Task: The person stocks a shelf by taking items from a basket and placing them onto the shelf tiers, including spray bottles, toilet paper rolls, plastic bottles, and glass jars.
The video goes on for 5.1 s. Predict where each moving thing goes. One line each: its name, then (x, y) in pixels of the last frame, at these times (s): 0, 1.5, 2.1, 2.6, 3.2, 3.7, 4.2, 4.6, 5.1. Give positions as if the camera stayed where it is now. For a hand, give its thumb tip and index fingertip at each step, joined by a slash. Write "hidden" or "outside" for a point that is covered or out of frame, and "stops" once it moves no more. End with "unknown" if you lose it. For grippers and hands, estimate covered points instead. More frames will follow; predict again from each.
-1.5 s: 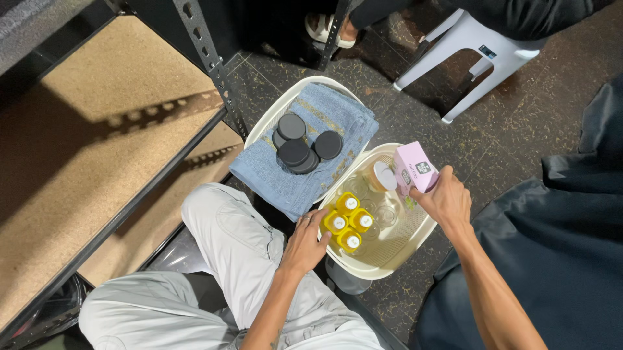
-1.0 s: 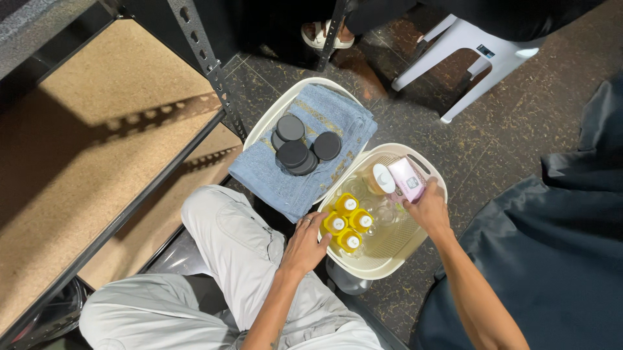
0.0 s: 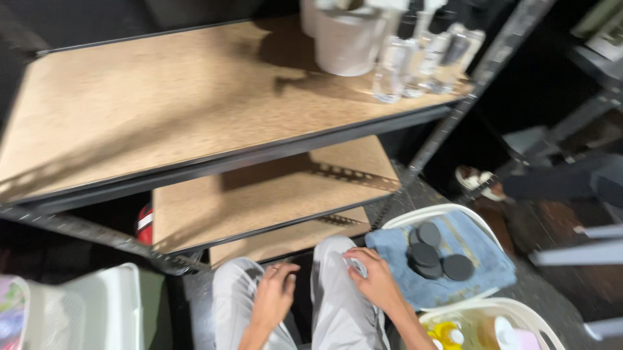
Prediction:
clear spray bottle with black nozzle: (392, 66) (397, 59) (434, 287) outside outside stops
clear spray bottle with black nozzle: (424, 58) (424, 58) (424, 58) (424, 58) (424, 58) (424, 58) (424, 58) (427, 39) (441, 61)
left hand: (291, 277)/(299, 268) (401, 87)/(390, 47) (442, 299)/(443, 269) outside outside (428, 349)/(432, 349) (416, 135)/(423, 96) (422, 66)/(412, 26) (437, 86)/(426, 42)
right hand: (350, 269)/(343, 257) (399, 103)/(413, 81) (438, 306)/(455, 281) outside outside (445, 329)/(431, 324) (442, 137)/(456, 109) (428, 73)/(447, 40) (446, 87)/(469, 63)

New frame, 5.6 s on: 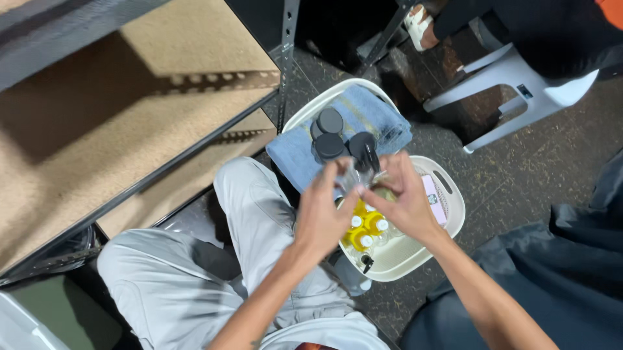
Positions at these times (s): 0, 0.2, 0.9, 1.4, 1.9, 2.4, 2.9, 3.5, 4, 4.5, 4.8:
clear spray bottle with black nozzle: (358, 170) (389, 224) (389, 258) (385, 249) stops
clear spray bottle with black nozzle: hidden hidden hidden hidden hidden hidden hidden hidden (393, 205) (404, 241) (394, 240)
left hand: (361, 191)/(351, 164) (385, 238)/(379, 217) (370, 251)/(387, 245) (367, 250)/(382, 246) (362, 221)/(371, 216) (292, 63)/(293, 11) outside outside (384, 229)/(384, 201) (385, 247)/(394, 229) (374, 241)/(382, 226)
right hand: (358, 192)/(378, 174) (383, 236)/(387, 216) (393, 263)/(387, 250) (396, 249)/(385, 235) (385, 212)/(377, 207) (334, 33)/(325, 11) outside outside (386, 219)/(397, 207) (399, 248)/(393, 229) (397, 247)/(390, 230)

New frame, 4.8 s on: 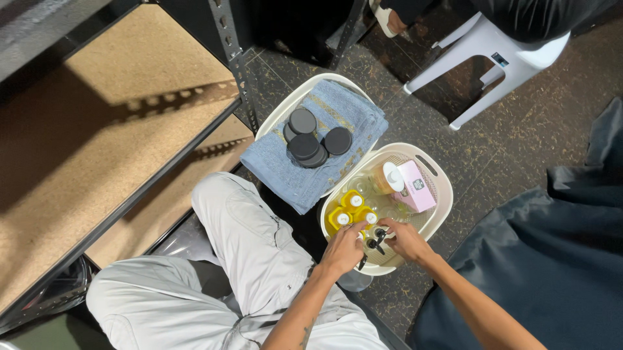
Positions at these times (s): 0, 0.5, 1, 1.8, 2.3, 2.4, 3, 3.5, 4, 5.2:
white toilet paper roll: outside outside outside hidden (147, 72) (242, 113) (400, 203) (396, 214) (397, 229) (397, 229)
left hand: (358, 239)/(365, 222) (340, 226)/(352, 208) (34, 83)/outside unknown
right hand: (386, 239)/(377, 224) (376, 200)/(365, 191) (85, 50)/outside unknown

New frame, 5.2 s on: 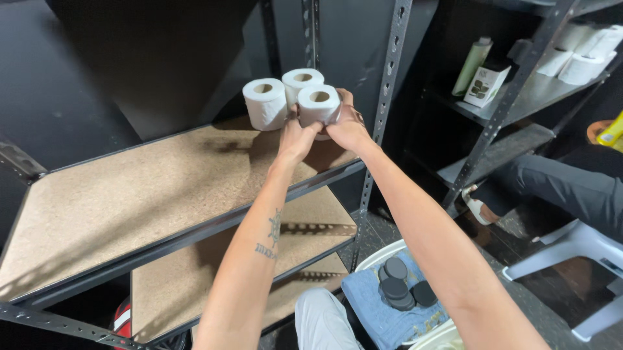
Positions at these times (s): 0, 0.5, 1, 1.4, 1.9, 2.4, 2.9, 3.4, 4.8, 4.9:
white toilet paper roll: (318, 106) (385, 194) (475, 331) (470, 345) (460, 344) hidden hidden hidden hidden hidden
white toilet paper roll: (265, 103) (265, 103) (265, 103) (265, 103) (265, 103) (265, 103) (265, 103) (258, 97) (471, 343) (473, 347)
left hand: (324, 125)/(301, 105) (377, 226)/(359, 189) outside/(452, 321) outside/(448, 349) outside/(429, 336) (392, 312)/(401, 292) (284, 156)/(267, 124) (264, 126)/(243, 108) outside/(450, 325) outside/(454, 327)
right hand: (313, 129)/(334, 91) (385, 228)/(405, 180) outside/(481, 313) outside/(473, 330) outside (426, 300)/(417, 288) (289, 153)/(298, 113) (257, 124)/(275, 92) outside/(484, 329) outside/(486, 333)

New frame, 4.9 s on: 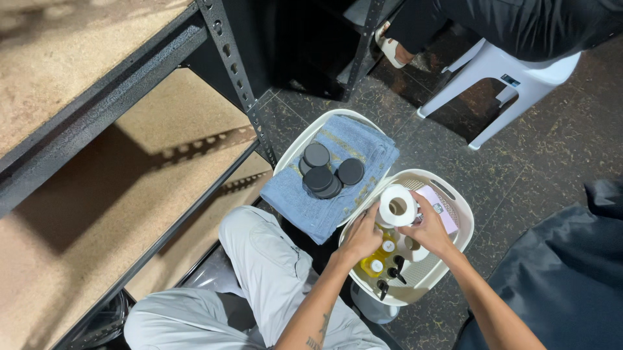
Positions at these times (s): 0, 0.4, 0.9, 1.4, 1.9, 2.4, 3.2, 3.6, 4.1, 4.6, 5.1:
white toilet paper roll: outside outside outside outside outside outside (220, 128) (399, 234) (418, 243) (407, 240) (407, 240)
left hand: (380, 230)/(378, 200) (374, 229)/(376, 201) (336, 226)/(340, 192) (74, 100)/outside outside outside (198, 217)/(143, 144) (380, 274)/(375, 231) (401, 263)/(400, 239) (275, 264)/(281, 252) (168, 318)/(160, 305)
right hand: (396, 227)/(408, 191) (397, 225)/(408, 194) (407, 203)/(403, 172) (74, 66)/outside outside outside (243, 197)/(244, 79) (407, 263)/(410, 216) (420, 264)/(429, 227) (358, 235)/(341, 225) (217, 257)/(207, 233)

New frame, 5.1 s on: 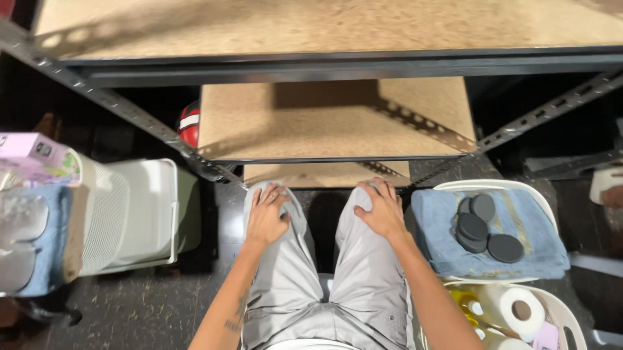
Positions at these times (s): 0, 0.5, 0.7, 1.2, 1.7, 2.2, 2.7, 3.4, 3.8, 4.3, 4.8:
left hand: (288, 214)/(289, 200) (284, 196)/(286, 189) (285, 195)/(288, 188) (293, 196)/(296, 189) (295, 195)/(298, 187) (294, 195)/(297, 188) (293, 195)/(295, 187) (296, 195)/(297, 187) (298, 197)/(300, 189) (290, 195)/(293, 186) (283, 193)/(283, 185)
right hand: (355, 209)/(361, 186) (342, 201)/(352, 180) (336, 202)/(347, 179) (336, 206)/(347, 181) (337, 203)/(347, 177) (337, 203)/(347, 177) (343, 203)/(353, 176) (347, 202)/(358, 178) (352, 203)/(363, 180) (343, 199)/(354, 178) (353, 198)/(355, 185)

